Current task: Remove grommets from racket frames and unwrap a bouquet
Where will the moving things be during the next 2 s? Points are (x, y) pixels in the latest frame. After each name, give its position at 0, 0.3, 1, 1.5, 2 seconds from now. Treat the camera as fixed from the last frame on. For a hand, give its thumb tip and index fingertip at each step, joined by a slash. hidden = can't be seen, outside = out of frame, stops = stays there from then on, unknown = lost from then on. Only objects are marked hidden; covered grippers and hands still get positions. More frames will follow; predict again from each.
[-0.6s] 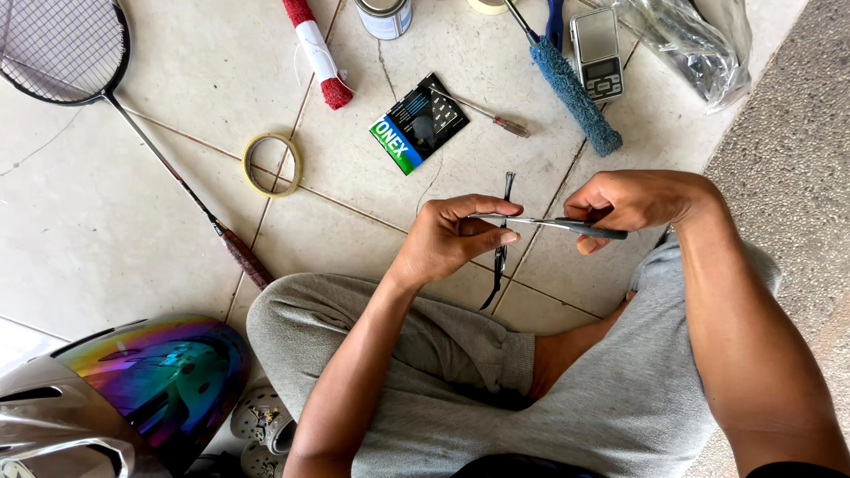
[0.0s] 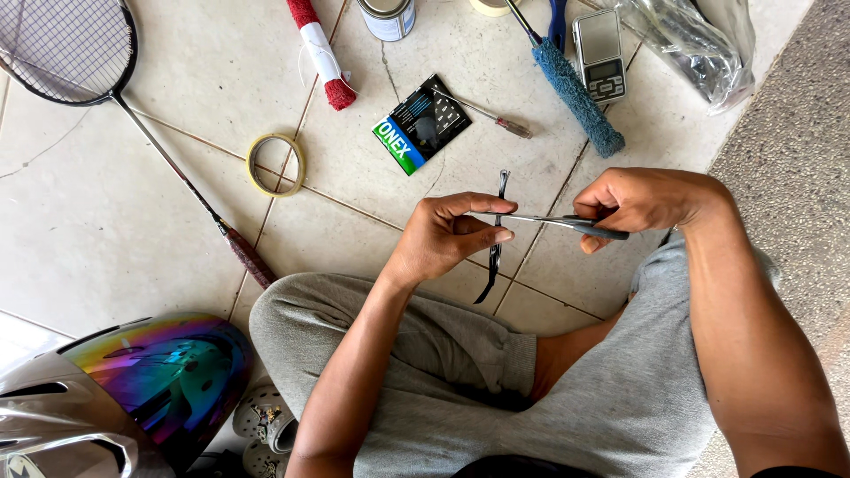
black-handled scissors: (562, 222) (567, 222) (511, 218) (523, 239) (523, 239)
short black strip piece: hidden hidden (474, 152) (492, 154) (485, 149)
left hand: (508, 238)/(512, 209) (508, 240)/(513, 210) (490, 223)/(488, 171) (506, 239)/(509, 171) (500, 235)/(498, 168)
right hand: (578, 250)/(612, 230) (581, 249)/(622, 229) (531, 237)/(531, 236) (511, 219)/(487, 208) (511, 199)/(501, 193)

